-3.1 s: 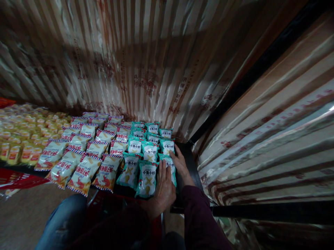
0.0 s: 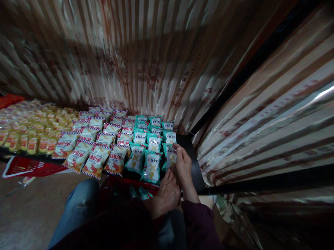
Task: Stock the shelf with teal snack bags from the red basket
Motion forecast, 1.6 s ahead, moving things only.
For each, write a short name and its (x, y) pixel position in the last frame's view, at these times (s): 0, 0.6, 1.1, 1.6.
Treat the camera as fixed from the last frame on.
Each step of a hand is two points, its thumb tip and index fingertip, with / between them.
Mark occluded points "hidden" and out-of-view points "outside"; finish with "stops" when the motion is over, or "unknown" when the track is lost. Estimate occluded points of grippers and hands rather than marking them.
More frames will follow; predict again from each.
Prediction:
left hand: (180, 189)/(182, 173) (159, 184)/(162, 170) (159, 181)/(162, 168) (151, 200)/(158, 188)
right hand: (179, 149)/(174, 145) (176, 161)/(179, 155) (173, 162)/(176, 156) (169, 178)/(173, 167)

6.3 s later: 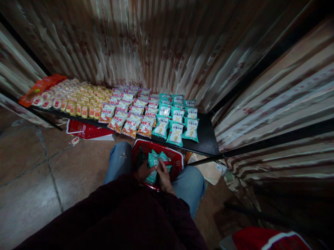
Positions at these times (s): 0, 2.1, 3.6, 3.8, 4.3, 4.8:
teal snack bag: (153, 163) (153, 163) (162, 164) (168, 162) (183, 156) (194, 147)
right hand: (156, 166)/(159, 158) (152, 168)/(154, 162) (168, 165)/(163, 164) (174, 163)/(169, 163) (191, 157)/(185, 159) (204, 148)/(196, 151)

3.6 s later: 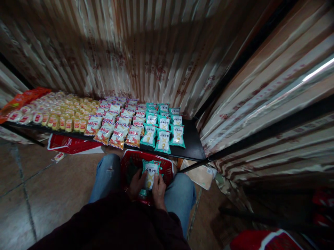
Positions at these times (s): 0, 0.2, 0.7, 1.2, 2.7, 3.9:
teal snack bag: (150, 174) (156, 172) (171, 164) (180, 153) (182, 141) (182, 138)
left hand: (147, 171)/(148, 171) (153, 168)/(154, 168) (168, 161)/(168, 161) (179, 152)/(178, 151) (180, 147)/(175, 135) (184, 150)/(183, 139)
right hand: (157, 174)/(153, 174) (162, 172)/(158, 172) (178, 164)/(173, 166) (189, 154)/(183, 157) (187, 140)/(187, 140) (186, 139)/(185, 140)

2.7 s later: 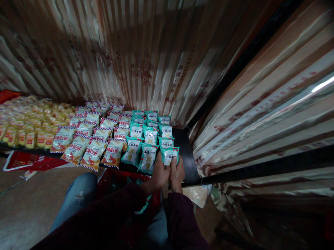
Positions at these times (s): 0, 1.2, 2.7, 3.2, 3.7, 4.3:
left hand: (167, 167)/(161, 150) (171, 171)/(170, 157) (165, 168)/(168, 156) (164, 168)/(169, 156) (163, 167)/(169, 155) (161, 177)/(166, 163)
right hand: (175, 157)/(176, 155) (174, 155)/(174, 155) (180, 139)/(172, 136) (183, 131)/(173, 130) (183, 131)/(173, 129) (189, 162)/(182, 154)

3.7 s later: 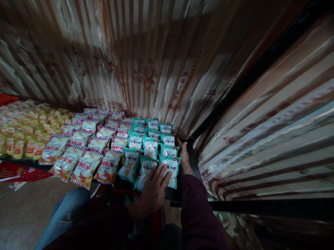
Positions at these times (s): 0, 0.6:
left hand: (164, 187)/(172, 173) (162, 199)/(168, 182)
right hand: (188, 143)/(176, 140) (196, 182)/(187, 170)

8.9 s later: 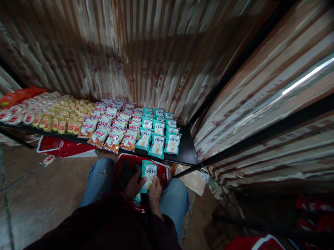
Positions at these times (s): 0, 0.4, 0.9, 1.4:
teal snack bag: (149, 176) (156, 172) (173, 166) (186, 157)
left hand: (147, 179)/(147, 172) (154, 176)/(154, 165) (167, 174)/(166, 160) (180, 164)/(177, 153)
right hand: (156, 177)/(150, 178) (163, 174)/(158, 174) (179, 170)/(172, 171) (192, 161)/(186, 162)

